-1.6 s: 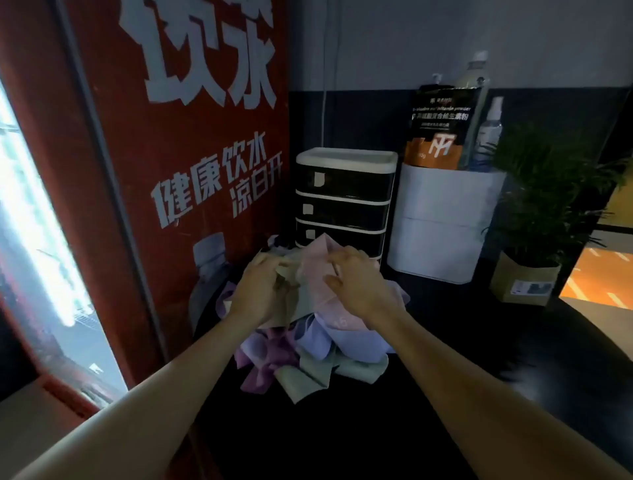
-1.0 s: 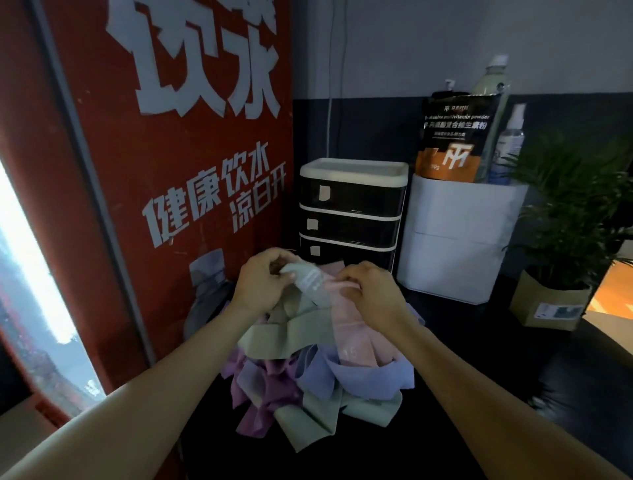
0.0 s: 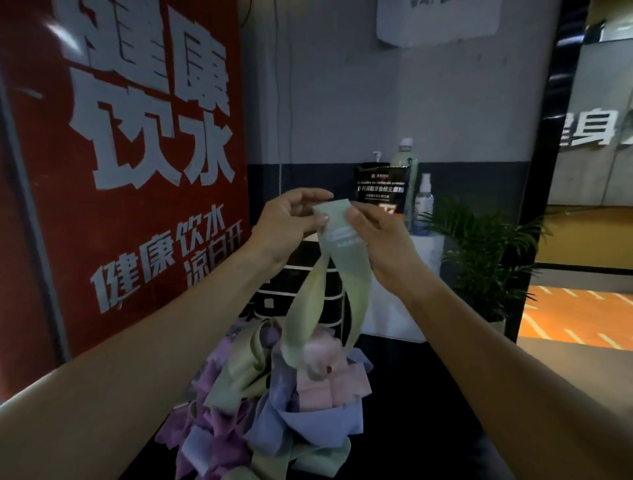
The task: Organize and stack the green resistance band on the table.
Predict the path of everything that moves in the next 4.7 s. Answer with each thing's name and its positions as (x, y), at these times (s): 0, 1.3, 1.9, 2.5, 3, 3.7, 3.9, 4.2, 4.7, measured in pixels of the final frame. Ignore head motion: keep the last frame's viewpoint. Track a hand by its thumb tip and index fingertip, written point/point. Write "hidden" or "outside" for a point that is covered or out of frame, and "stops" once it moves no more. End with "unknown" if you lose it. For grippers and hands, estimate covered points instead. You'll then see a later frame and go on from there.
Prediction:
light green resistance band: (336, 272) (418, 347) (453, 365) (486, 391) (484, 399) (475, 397) (482, 404) stops
left hand: (325, 219)/(333, 198) (373, 339)/(343, 358) (362, 354)/(366, 346) (403, 349)/(400, 345) (392, 368)/(397, 369) (408, 377)/(409, 367) (412, 360)/(411, 352) (360, 336)/(364, 328) (265, 372)/(249, 355)
right hand: (348, 211)/(339, 209) (477, 313)/(481, 316) (534, 351)/(533, 354) (556, 398)/(562, 396) (564, 405)/(562, 404) (534, 396)/(534, 382) (479, 371)/(481, 360) (391, 348)/(392, 335) (300, 347)/(298, 333)

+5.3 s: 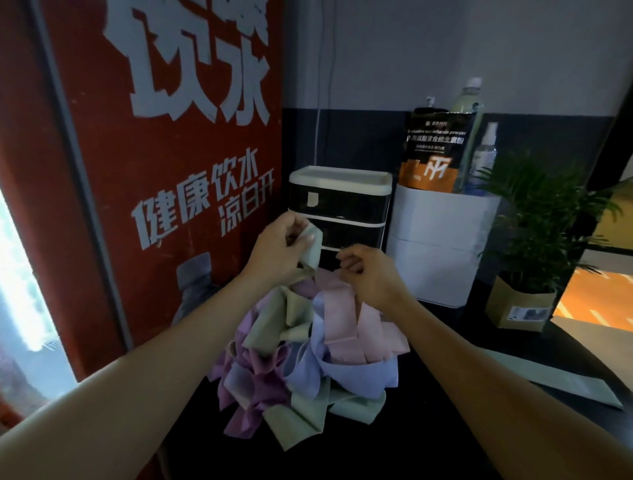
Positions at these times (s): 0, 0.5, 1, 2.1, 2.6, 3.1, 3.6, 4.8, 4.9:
light green resistance band: (307, 255) (362, 222) (401, 222) (432, 276) (462, 267) (489, 253) (496, 293) (514, 302) (508, 303)
left hand: (312, 236)/(312, 235) (377, 151)/(375, 151) (420, 155)/(407, 136) (439, 198)/(439, 210) (445, 293)/(454, 275) (390, 261)/(389, 266) (428, 296)/(421, 305) (484, 225)/(488, 221) (461, 245)/(464, 243)
right hand: (338, 271)/(337, 255) (370, 199)/(378, 170) (414, 163)/(399, 172) (447, 212)/(447, 213) (515, 196)/(519, 199) (592, 230)/(599, 231) (621, 274)/(612, 270) (556, 363)/(552, 359) (569, 362)/(566, 365)

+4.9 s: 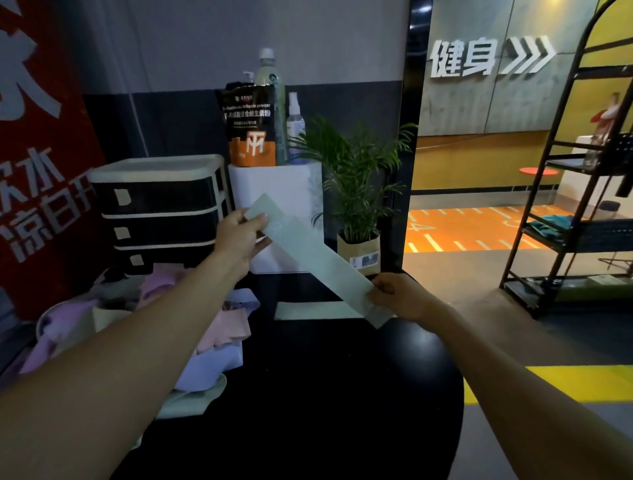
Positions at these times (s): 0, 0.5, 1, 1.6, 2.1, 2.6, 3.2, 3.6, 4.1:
light green resistance band: (318, 259) (348, 287) (341, 294) (333, 294) (320, 298) (212, 367) stops
light green resistance band: hidden (93, 340) (93, 340) (93, 340) (93, 340) (93, 340) (123, 332) (93, 334) (77, 253)
left hand: (267, 215)/(265, 214) (277, 291)/(276, 295) (276, 309)/(270, 308) (285, 316)/(280, 298) (286, 304)/(286, 287) (223, 278)/(228, 265) (83, 335)/(103, 298) (66, 311)/(76, 302) (68, 205)/(60, 193)
right hand: (370, 295)/(369, 299) (397, 290)/(395, 291) (384, 293)/(380, 284) (339, 311)/(338, 298) (339, 310)/(338, 299) (261, 286)/(260, 273) (132, 305)/(121, 290) (138, 304)/(130, 292) (109, 190)/(89, 201)

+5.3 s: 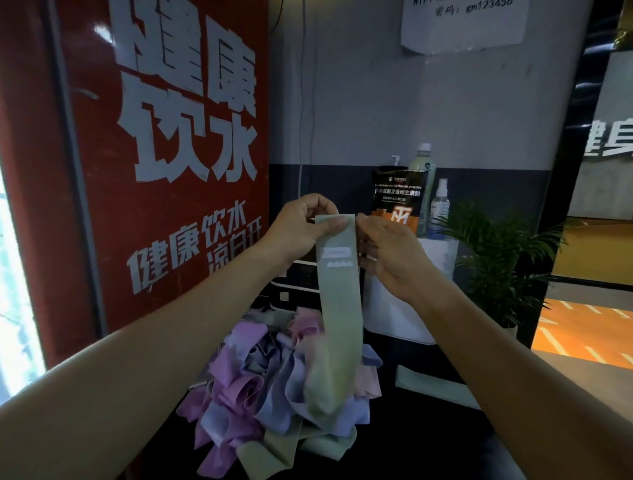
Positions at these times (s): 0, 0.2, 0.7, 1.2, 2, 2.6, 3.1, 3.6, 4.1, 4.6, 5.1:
light green resistance band: (339, 312) (347, 313) (352, 302) (329, 308) (333, 335) (398, 352) (434, 361) (479, 374) (485, 392) (479, 397) (483, 397)
left hand: (348, 219)/(338, 217) (356, 223)/(349, 220) (320, 227)/(319, 232) (275, 260)/(272, 265) (267, 273)/(263, 279) (386, 271)/(381, 271) (458, 303)/(451, 289) (433, 395)/(432, 389) (418, 361)/(415, 353) (412, 371)/(406, 358) (409, 387)/(402, 360)
right hand: (355, 217)/(345, 226) (344, 247)/(346, 240) (373, 342)/(371, 329) (394, 346)/(396, 355) (401, 345)/(395, 349) (432, 335)/(427, 322) (450, 289)/(451, 289) (563, 349)/(561, 346) (578, 408)/(574, 402) (581, 423)/(571, 415) (501, 410)/(497, 390)

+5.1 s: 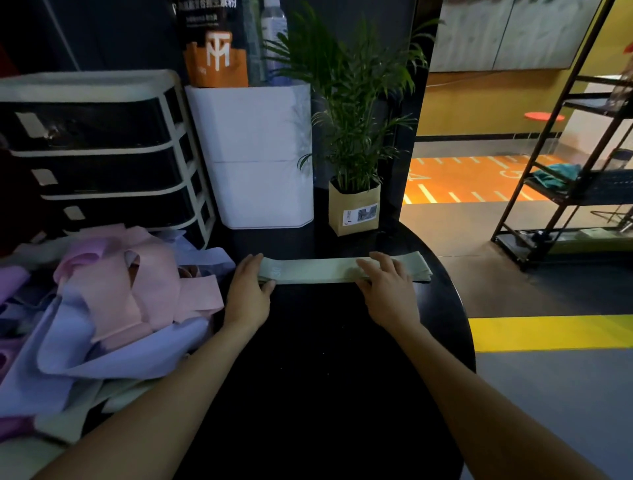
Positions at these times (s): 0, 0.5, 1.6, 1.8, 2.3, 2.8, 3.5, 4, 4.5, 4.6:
light green resistance band: (341, 269) (340, 271) (338, 284) (338, 284) (337, 273) (335, 273) (264, 358) stops
light green resistance band: (84, 406) (84, 406) (84, 406) (84, 406) (84, 406) (84, 406) (84, 406) (108, 415) (47, 374) (61, 359)
left hand: (269, 281)/(259, 253) (267, 280)/(263, 260) (182, 333)/(197, 308) (199, 313)/(214, 290) (244, 282)/(243, 270) (253, 274)/(257, 266) (122, 371)/(138, 347) (102, 367)/(112, 325) (55, 331)/(83, 306) (33, 296)/(69, 300)
right hand: (359, 276)/(358, 256) (361, 276)/(356, 266) (256, 317)/(257, 295) (267, 303)/(270, 281) (272, 283)/(274, 261) (273, 279)/(271, 262) (158, 391)/(171, 366) (138, 388)/(149, 375) (79, 267)/(81, 278) (75, 221)/(73, 235)

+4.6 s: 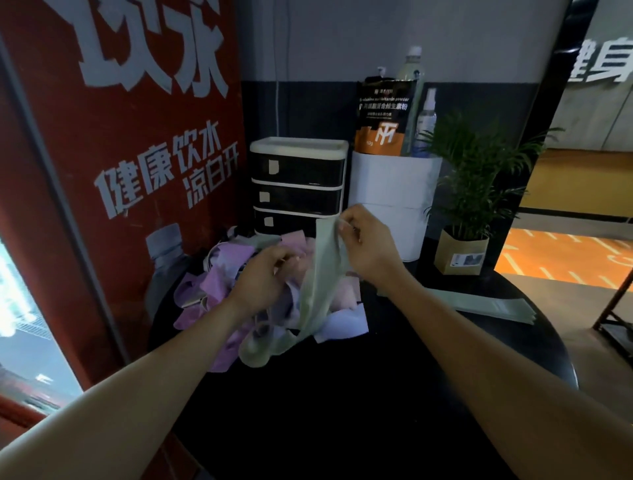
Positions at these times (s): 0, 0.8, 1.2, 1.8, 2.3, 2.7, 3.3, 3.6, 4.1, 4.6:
light green resistance band: (316, 292) (380, 263) (418, 306) (409, 305) (405, 254) (413, 261) (485, 282) (496, 271) (456, 254) (455, 284)
left hand: (301, 257)/(306, 266) (370, 200)/(360, 187) (395, 214)/(400, 230) (387, 218)/(399, 222) (380, 280)/(372, 265) (343, 254)/(333, 266) (466, 252)/(454, 229) (492, 217)/(486, 206) (411, 208)/(408, 204) (384, 268)/(382, 268)
right hand: (341, 221)/(340, 227) (391, 171)/(420, 203) (378, 182)/(392, 225) (406, 234)/(402, 263) (457, 217)/(455, 226) (496, 239)/(490, 241) (473, 225)/(469, 225) (489, 218)/(497, 212) (484, 301)/(480, 298) (511, 282)/(495, 280)

